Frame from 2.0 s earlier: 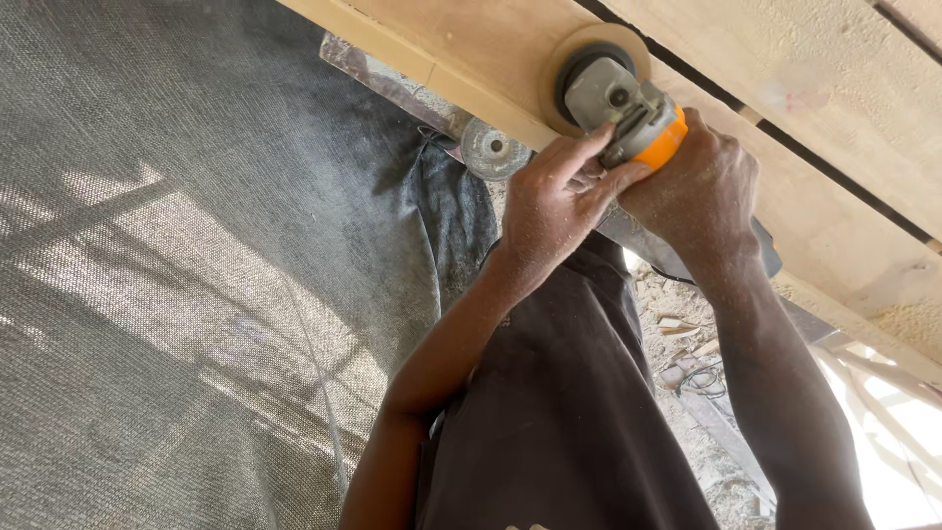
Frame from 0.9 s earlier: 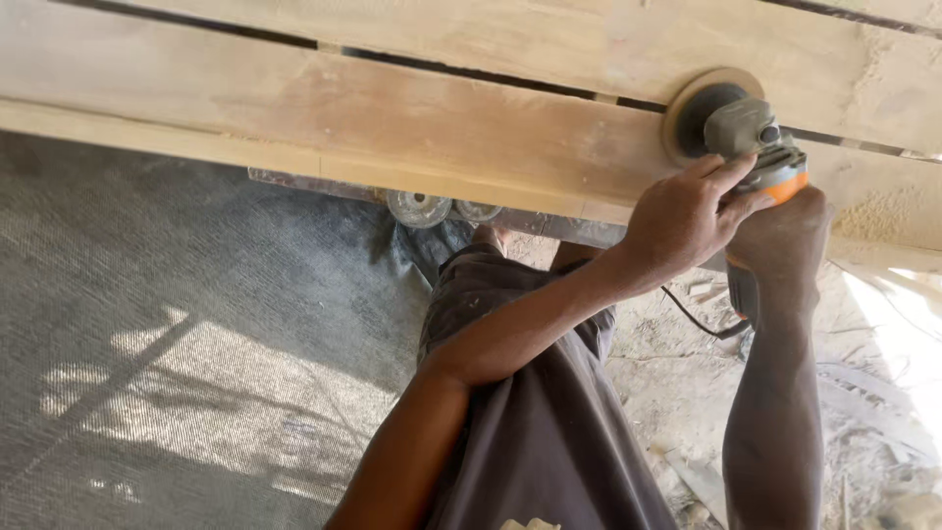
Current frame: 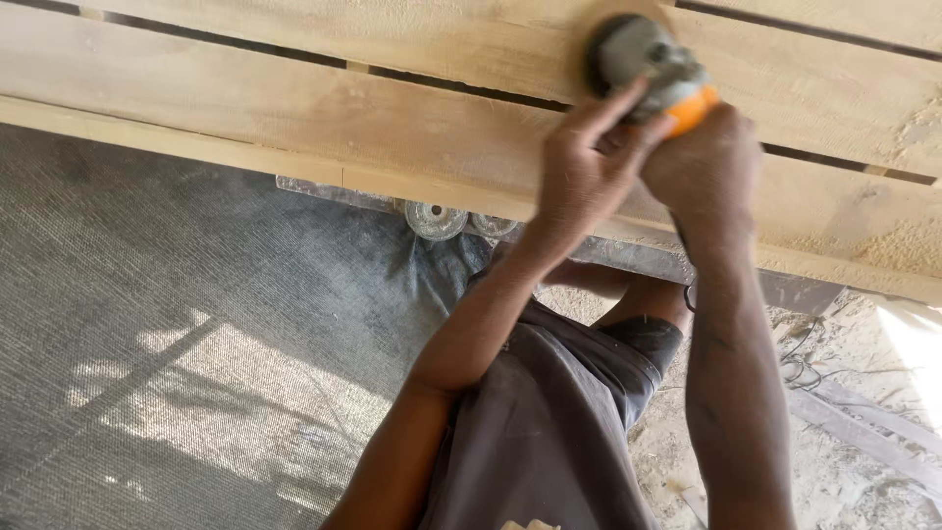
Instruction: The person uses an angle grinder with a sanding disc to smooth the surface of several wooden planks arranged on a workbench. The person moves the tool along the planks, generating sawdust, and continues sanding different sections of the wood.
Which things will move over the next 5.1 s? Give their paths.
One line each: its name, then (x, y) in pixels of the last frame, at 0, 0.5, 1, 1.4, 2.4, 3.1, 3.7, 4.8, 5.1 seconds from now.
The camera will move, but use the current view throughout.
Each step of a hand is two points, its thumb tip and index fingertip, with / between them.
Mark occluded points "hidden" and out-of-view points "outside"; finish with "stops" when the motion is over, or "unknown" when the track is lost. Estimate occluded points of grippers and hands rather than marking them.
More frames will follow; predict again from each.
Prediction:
orange and grey angle grinder with sanding disc: (677, 100) (890, 140) (668, 81) (448, 11) (632, 33) (868, 128) (430, 43) (811, 186) outside
left hand: (662, 124)/(646, 82) (880, 148)/(887, 102) (657, 85)/(642, 55) (435, 14)/outside (608, 55)/outside (848, 139)/(855, 86) (401, 62)/(387, 26) (813, 209)/(793, 170) outside/(923, 182)
right hand: (647, 113)/(673, 122) (837, 145)/(862, 144) (610, 83)/(648, 92) (411, 9)/(448, 11) (593, 63)/(625, 70) (803, 125)/(828, 127) (412, 56)/(447, 61) (765, 202)/(798, 195) (894, 223)/(901, 226)

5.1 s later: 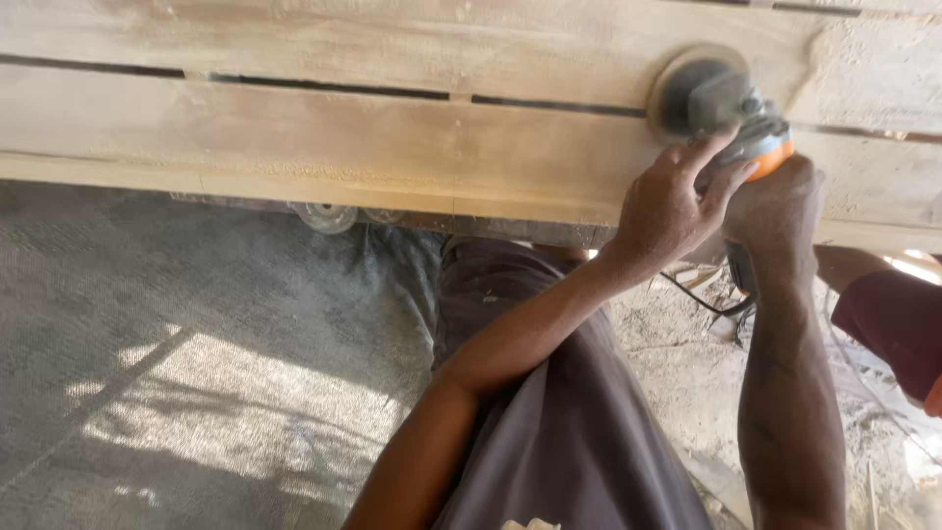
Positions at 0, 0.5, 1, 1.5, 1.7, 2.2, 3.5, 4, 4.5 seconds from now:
orange and grey angle grinder with sanding disc: (757, 149) (529, 105) (851, 157) (841, 166) (819, 169) (900, 166) (870, 201) (834, 198) (666, 188)
left hand: (744, 173)/(729, 125) (520, 130)/(501, 95) (855, 183)/(831, 139) (837, 201)/(813, 147) (823, 208)/(791, 162) (908, 201)/(862, 159) (880, 237)/(840, 197) (841, 234)/(805, 196) (665, 221)/(635, 190)
right hand: (716, 169)/(729, 170) (515, 125)/(562, 104) (802, 175)/(826, 176) (794, 188)/(804, 185) (768, 197)/(792, 189) (832, 193)/(868, 181) (818, 225)/(854, 202) (785, 221)/(822, 195) (633, 206)/(664, 178)

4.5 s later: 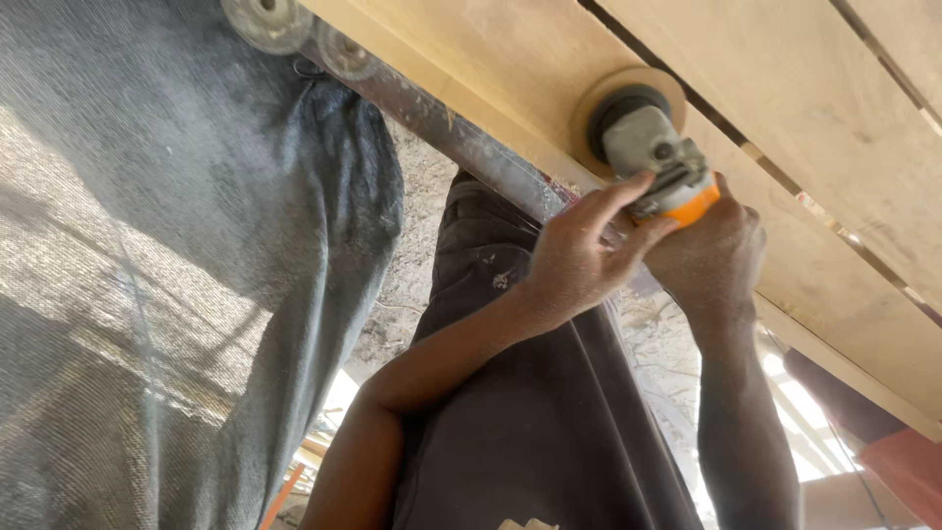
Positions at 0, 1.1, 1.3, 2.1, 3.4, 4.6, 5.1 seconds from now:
orange and grey angle grinder with sanding disc: (680, 191) (807, 242) (872, 270) (830, 108) (825, 51) outside outside
left hand: (668, 226)/(654, 175) (809, 277)/(813, 233) (866, 295)/(874, 249) (821, 130)/(837, 72) (826, 59)/outside (854, 330)/(832, 291) (897, 372)/(862, 329)
right hand: (631, 197)/(675, 183) (768, 245)/(794, 247) (821, 260)/(832, 263) (780, 91)/(801, 125) (760, 62)/(773, 103) outside outside

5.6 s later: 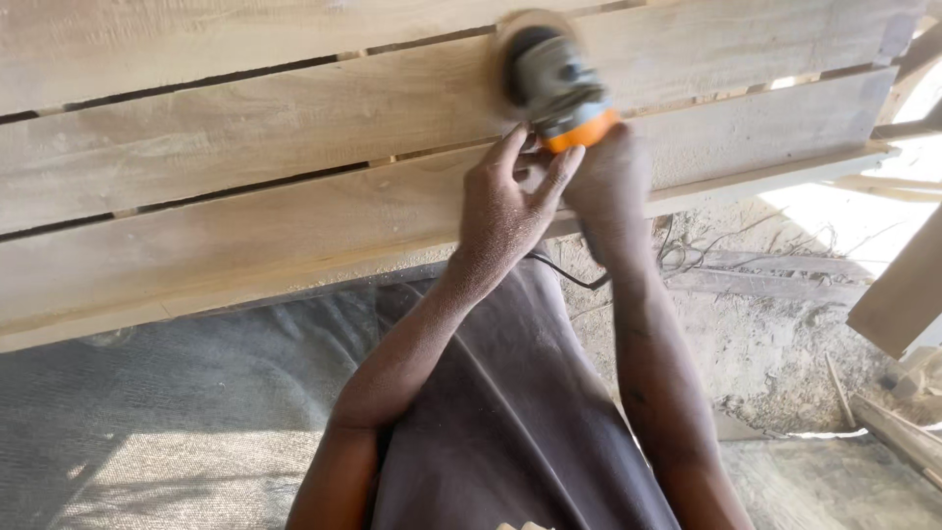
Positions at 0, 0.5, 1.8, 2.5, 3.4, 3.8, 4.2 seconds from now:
orange and grey angle grinder with sanding disc: (575, 121) (594, 90) (710, 79) (811, 67) (762, 92) (719, 162) (572, 108)
slatted wooden plank panel: (368, 103) (368, 103) (368, 103) (368, 103) (368, 103) (329, 26) (249, 16)
left hand: (566, 157)/(537, 140) (621, 103)/(575, 96) (742, 101)/(675, 104) (839, 81)/(773, 93) (556, 168)/(540, 155) (156, 293)/(174, 310) (121, 297)/(141, 304)
right hand: (546, 144)/(566, 133) (591, 111)/(609, 117) (682, 115)/(701, 121) (766, 106)/(772, 105) (719, 131)/(744, 101) (605, 168)/(631, 104) (517, 174)/(525, 125)

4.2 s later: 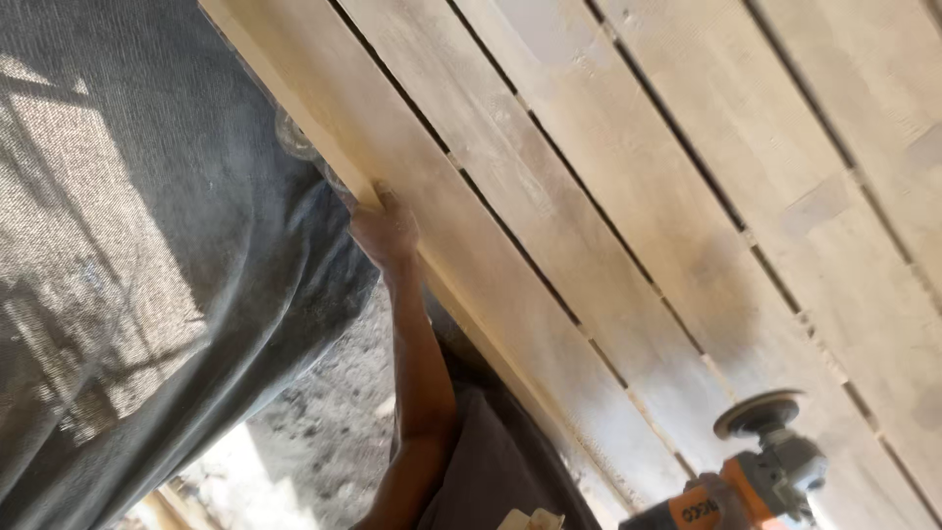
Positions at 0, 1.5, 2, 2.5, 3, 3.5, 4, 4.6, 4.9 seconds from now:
orange and grey angle grinder with sanding disc: (754, 489) (687, 508) (694, 519) (660, 464) outside (660, 469) (728, 528) (679, 478) (684, 468)
slatted wooden plank panel: (648, 199) (586, 306) stops
left hand: (375, 173)/(363, 178) outside/(676, 505) outside/(686, 501) (655, 485)/(649, 452) outside (652, 491)/(645, 457) outside/(718, 523) (668, 495)/(663, 463) (674, 481)/(668, 452)
right hand: (678, 463)/(707, 447) (662, 493)/(678, 494) (678, 503)/(683, 505) (627, 450)/(654, 458) outside (628, 455)/(653, 458) (700, 506)/(712, 510) (648, 460)/(673, 466) (655, 446)/(677, 447)

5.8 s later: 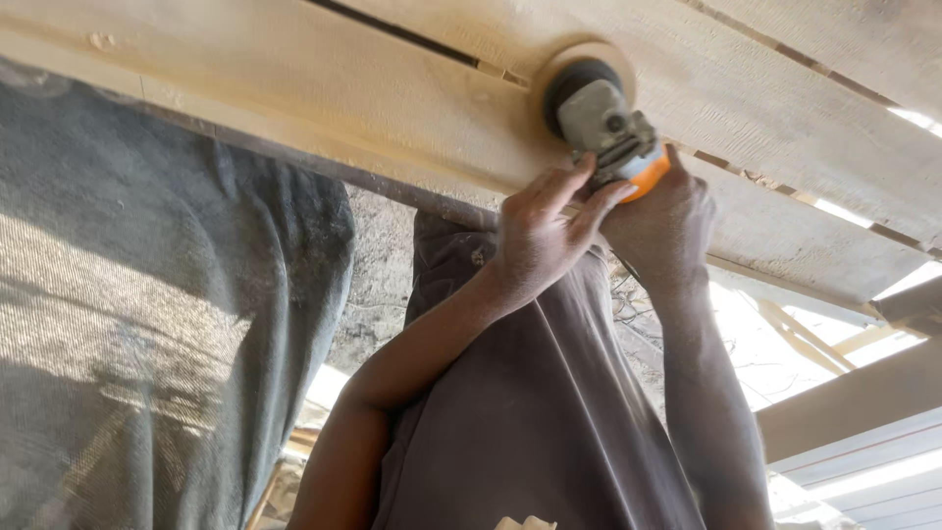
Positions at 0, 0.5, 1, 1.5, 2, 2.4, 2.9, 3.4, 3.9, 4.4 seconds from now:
orange and grey angle grinder with sanding disc: (633, 165) (779, 235) (745, 218) (730, 208) (713, 202) (770, 229) (757, 247) (737, 243) (805, 276) (731, 270)
left hand: (622, 195)/(600, 162) (774, 266)/(753, 214) (732, 245)/(716, 210) (716, 231)/(699, 196) (703, 237)/(678, 196) (760, 254)/(744, 227) (755, 277)/(734, 242) (733, 277)/(714, 251) (799, 309)/(776, 265) (725, 300)/(696, 266)
right hand: (579, 181)/(639, 143) (736, 237)/(755, 225) (697, 221)/(727, 208) (689, 212)/(725, 206) (668, 210)/(708, 198) (717, 237)/(733, 222) (728, 248)/(738, 240) (697, 244)/(718, 225) (765, 276)/(785, 267) (682, 270)/(726, 250)

